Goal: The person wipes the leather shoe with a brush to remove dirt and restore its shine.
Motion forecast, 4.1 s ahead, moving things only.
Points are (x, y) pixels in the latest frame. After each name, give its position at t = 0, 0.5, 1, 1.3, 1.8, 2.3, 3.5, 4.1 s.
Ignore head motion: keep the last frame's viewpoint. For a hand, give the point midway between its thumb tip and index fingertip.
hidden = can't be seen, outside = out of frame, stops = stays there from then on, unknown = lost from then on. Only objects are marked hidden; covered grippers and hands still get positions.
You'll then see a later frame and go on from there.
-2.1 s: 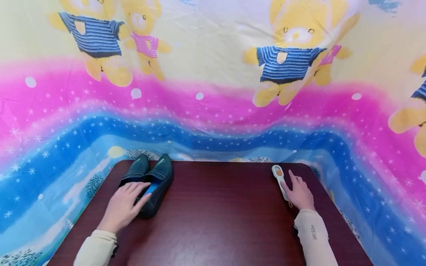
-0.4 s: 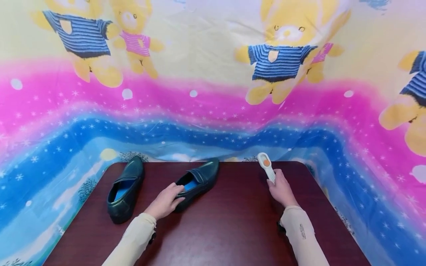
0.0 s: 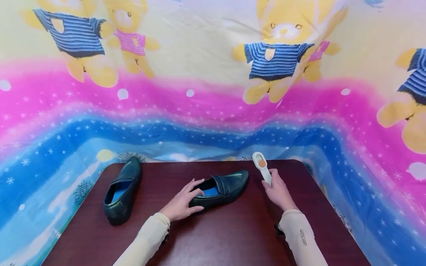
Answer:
white and orange shoe brush: (263, 168) (257, 168) (252, 168) (238, 175) (203, 192) (210, 190) (206, 196) (227, 190)
left hand: (205, 203) (205, 198) (208, 190) (205, 189) (205, 192) stops
right hand: (268, 176) (262, 177) (255, 178) (241, 183) (209, 199) (216, 198) (212, 206) (233, 200)

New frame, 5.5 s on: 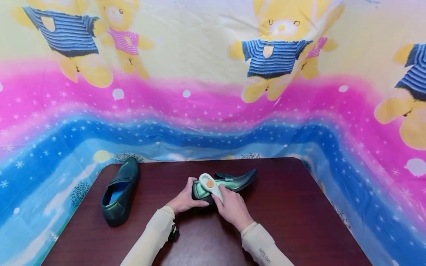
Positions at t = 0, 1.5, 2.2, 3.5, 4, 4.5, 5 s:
white and orange shoe brush: (212, 187) (228, 190) (234, 187) (232, 183) (255, 173) (244, 184) (256, 178)
right hand: (218, 195) (234, 199) (239, 197) (239, 194) (260, 183) (251, 194) (262, 187)

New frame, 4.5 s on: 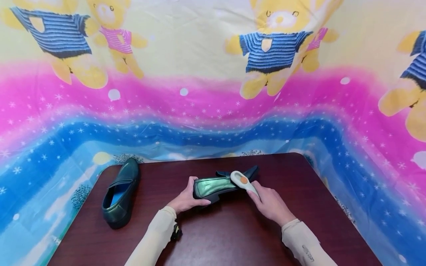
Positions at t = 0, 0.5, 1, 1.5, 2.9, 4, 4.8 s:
white and orange shoe brush: (246, 183) (258, 175) (253, 176) (245, 177) (260, 175) (256, 169) (254, 176)
right hand: (252, 192) (263, 185) (258, 184) (251, 184) (265, 180) (261, 173) (260, 181)

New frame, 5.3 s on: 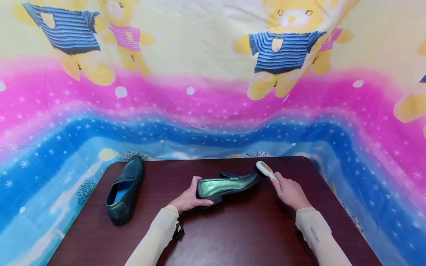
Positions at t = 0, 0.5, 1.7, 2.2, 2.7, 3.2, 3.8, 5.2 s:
white and orange shoe brush: (268, 171) (272, 169) (270, 169) (262, 172) (253, 188) (257, 191) (272, 179) (268, 175)
right hand: (276, 182) (277, 178) (275, 173) (268, 180) (259, 199) (260, 201) (276, 190) (273, 182)

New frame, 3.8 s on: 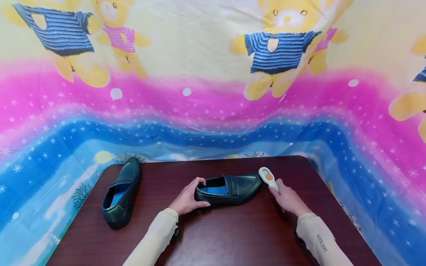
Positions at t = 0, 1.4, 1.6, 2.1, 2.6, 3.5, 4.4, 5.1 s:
white and orange shoe brush: (270, 180) (266, 175) (256, 177) (256, 176) (255, 172) (263, 173) (255, 170) (245, 177)
right hand: (274, 190) (271, 182) (261, 186) (261, 183) (259, 180) (269, 181) (261, 176) (251, 184)

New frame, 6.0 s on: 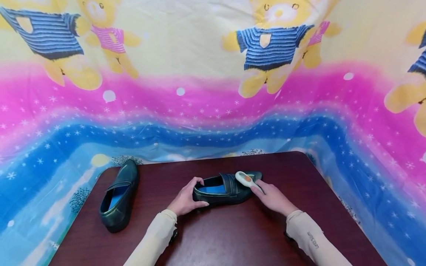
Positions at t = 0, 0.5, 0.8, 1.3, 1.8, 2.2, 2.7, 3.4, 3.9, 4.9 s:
dark green leather loafer: (226, 189) (227, 189) (227, 189) (226, 189) (227, 186) (231, 182) (228, 193) (228, 198) (230, 195) (225, 181)
white and orange shoe brush: (249, 182) (266, 173) (253, 184) (264, 180) (267, 171) (262, 168) (255, 171) (251, 172) (257, 170) (224, 181)
left hand: (208, 195) (208, 194) (208, 195) (208, 194) (209, 192) (212, 184) (207, 200) (197, 192) (206, 183) (198, 173)
right hand: (255, 188) (271, 181) (261, 191) (270, 186) (273, 179) (267, 175) (260, 177) (257, 179) (260, 178) (232, 189)

